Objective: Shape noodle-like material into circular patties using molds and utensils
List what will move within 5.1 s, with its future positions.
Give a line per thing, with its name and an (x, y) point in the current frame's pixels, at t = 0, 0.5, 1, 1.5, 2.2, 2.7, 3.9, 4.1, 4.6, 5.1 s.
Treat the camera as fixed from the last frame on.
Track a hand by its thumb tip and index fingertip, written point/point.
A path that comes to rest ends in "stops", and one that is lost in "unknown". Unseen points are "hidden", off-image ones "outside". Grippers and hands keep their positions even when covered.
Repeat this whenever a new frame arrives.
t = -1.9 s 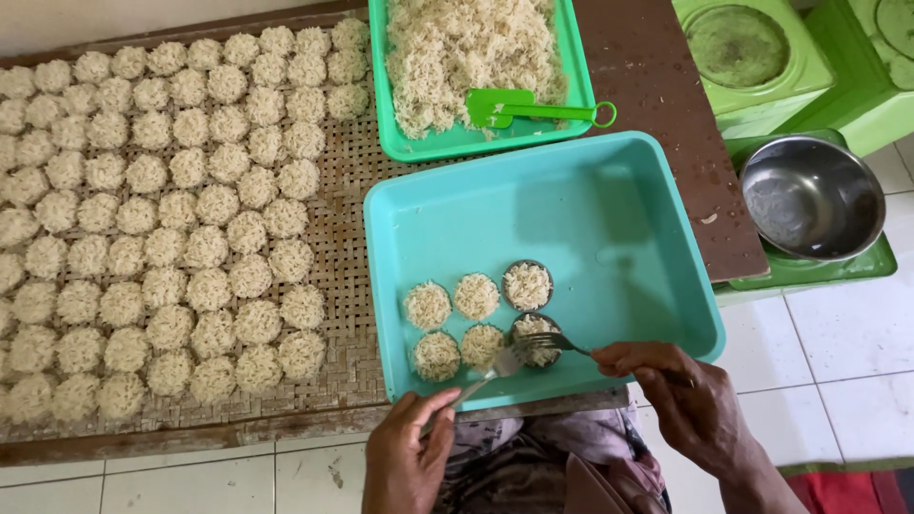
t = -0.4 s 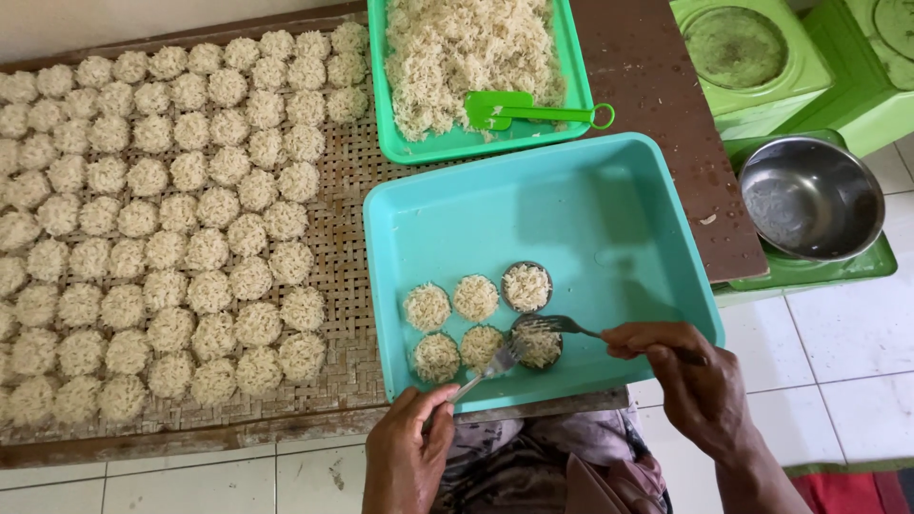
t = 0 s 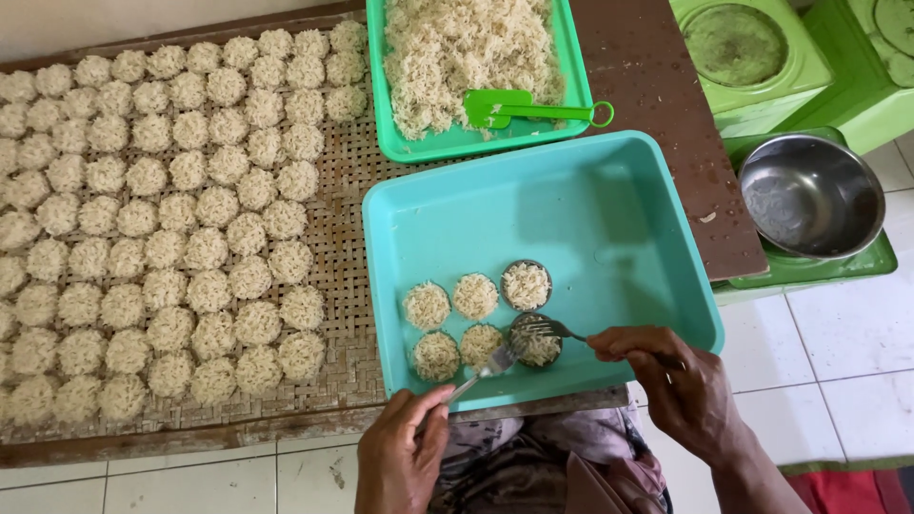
silver metal fork: (470, 384) (475, 371) (465, 380) (464, 382) (471, 381) (492, 380) (459, 387) (460, 385) (465, 388) (475, 387)
silver metal fork: (583, 338) (594, 338) (579, 340) (577, 339) (613, 343) (598, 342) (606, 365) (607, 351) (617, 342) (601, 354)
left hand: (446, 414)/(451, 390) (456, 406)/(459, 379) (440, 416)/(444, 392) (438, 416)/(442, 393) (447, 416)/(451, 392) (464, 411)/(469, 386) (428, 423)/(434, 401) (432, 423)/(438, 399) (439, 425)/(445, 398) (448, 423)/(453, 399)
right hand: (631, 353)/(618, 349) (651, 356)/(636, 349) (626, 359)/(615, 353) (611, 355)/(604, 351) (666, 365)/(653, 359) (654, 353)/(642, 351) (674, 379)/(651, 375) (665, 366)/(650, 361) (674, 359)/(660, 355) (655, 377)/(639, 369)

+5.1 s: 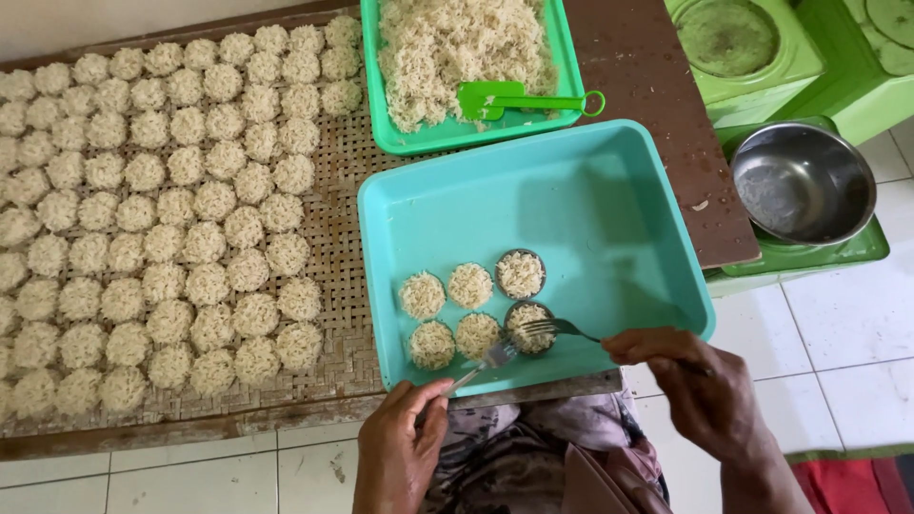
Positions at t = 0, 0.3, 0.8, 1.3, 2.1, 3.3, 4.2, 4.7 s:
silver metal fork: (470, 376) (467, 375) (480, 375) (446, 324) (486, 86) (466, 307) stops
silver metal fork: (594, 340) (594, 342) (620, 340) (582, 254) (580, 36) (581, 262) (573, 262) (587, 278)
left hand: (443, 411)/(448, 387) (440, 412)/(446, 383) (452, 407)/(456, 381) (420, 356)/(423, 335) (480, 103)/(478, 105) (446, 339)/(447, 317) stops
right hand: (647, 361)/(632, 354) (643, 361)/(631, 355) (682, 356)/(664, 351) (624, 290)/(616, 263) (592, 20)/(577, 32) (622, 280)/(615, 275) (617, 279)/(607, 273) (635, 292)/(625, 286)

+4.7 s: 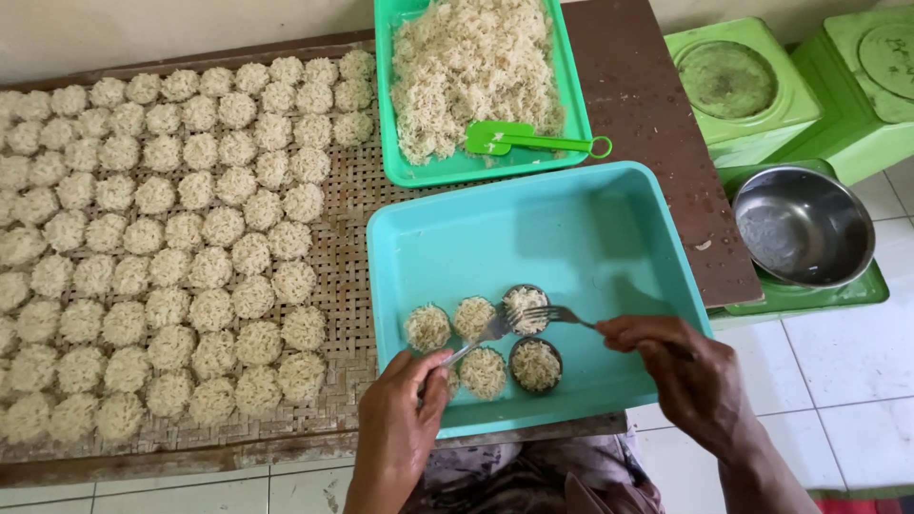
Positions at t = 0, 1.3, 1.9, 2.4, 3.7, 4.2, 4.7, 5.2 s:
silver metal fork: (467, 350) (461, 338) (461, 328) (467, 296) (458, 319) (461, 322) (465, 329) (465, 336)
silver metal fork: (590, 326) (592, 295) (583, 287) (441, 354) (433, 376) stops
dark ring mold: (526, 310) (526, 310) (526, 310) (526, 310) (586, 291) (576, 301) stops
left hand: (448, 383)/(451, 358) (443, 366)/(444, 346) (435, 369)/(442, 344) (436, 338)/(447, 328) (425, 360)/(431, 343) (428, 360)/(434, 342) (433, 363)/(438, 346) (434, 368)/(439, 351)
right hand: (638, 342)/(628, 335) (632, 313)/(621, 311) (616, 357)/(608, 350) (567, 342)/(507, 338) (600, 273)/(596, 267) (599, 281)/(588, 266) (558, 356)/(520, 341) (544, 351)/(524, 347)

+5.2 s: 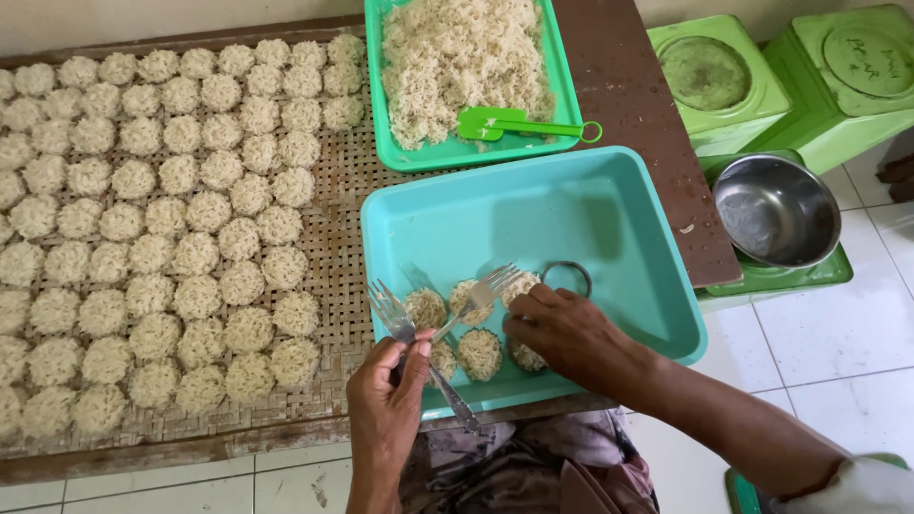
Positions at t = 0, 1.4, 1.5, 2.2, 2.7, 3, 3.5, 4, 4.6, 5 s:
silver metal fork: (457, 317) (466, 312) (462, 312) (466, 289) (427, 160) (435, 93) (431, 90) (433, 90) (423, 87) (422, 84)
silver metal fork: (427, 363) (431, 357) (426, 359) (431, 334) (404, 215) (424, 142) (423, 131) (426, 131) (421, 130) (420, 127)
dark ring mold: (527, 353) (587, 334) stops
green plastic spatula: (521, 126) (521, 126) (521, 126) (521, 126) (521, 126) (521, 126) (578, 83) (559, 112) (549, 85) (539, 93)
left hand: (426, 349)/(431, 333) (434, 347)/(440, 331) (429, 349)/(437, 332) (430, 321)/(436, 304) (392, 195)/(401, 193) (410, 126)/(419, 123) (411, 107)/(419, 138) (413, 113)/(421, 137) (407, 110)/(415, 131) (406, 105)/(410, 130)
right hand: (533, 333)/(514, 329) (662, 294)/(639, 277) (743, 242)/(730, 227) (765, 245)/(767, 235) unknown

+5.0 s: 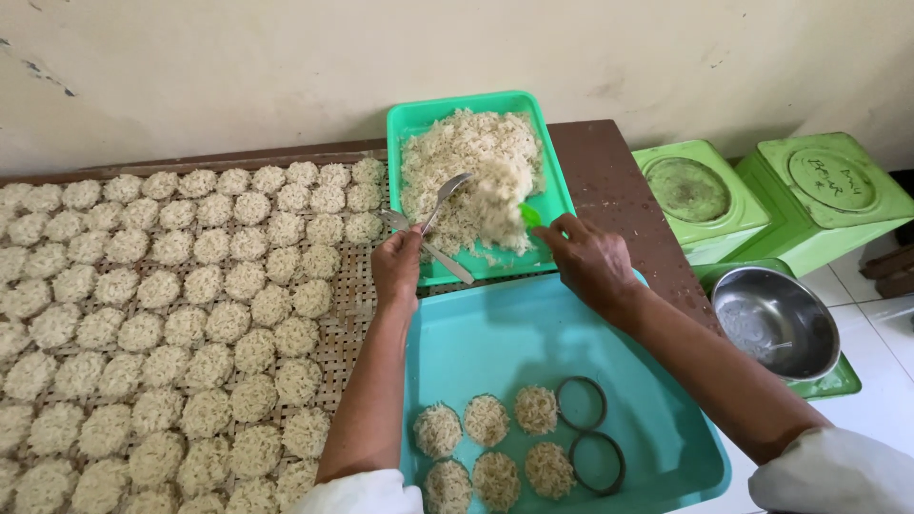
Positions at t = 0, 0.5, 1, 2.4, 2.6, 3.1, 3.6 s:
green plastic spatula: (537, 223) (529, 166) (513, 174) stops
right hand: (556, 246)/(540, 236) (541, 195)/(546, 177) (475, 229)/(471, 226) (514, 240)/(514, 240) (534, 266)/(533, 264) (491, 235)/(490, 233) (508, 251)/(500, 239)

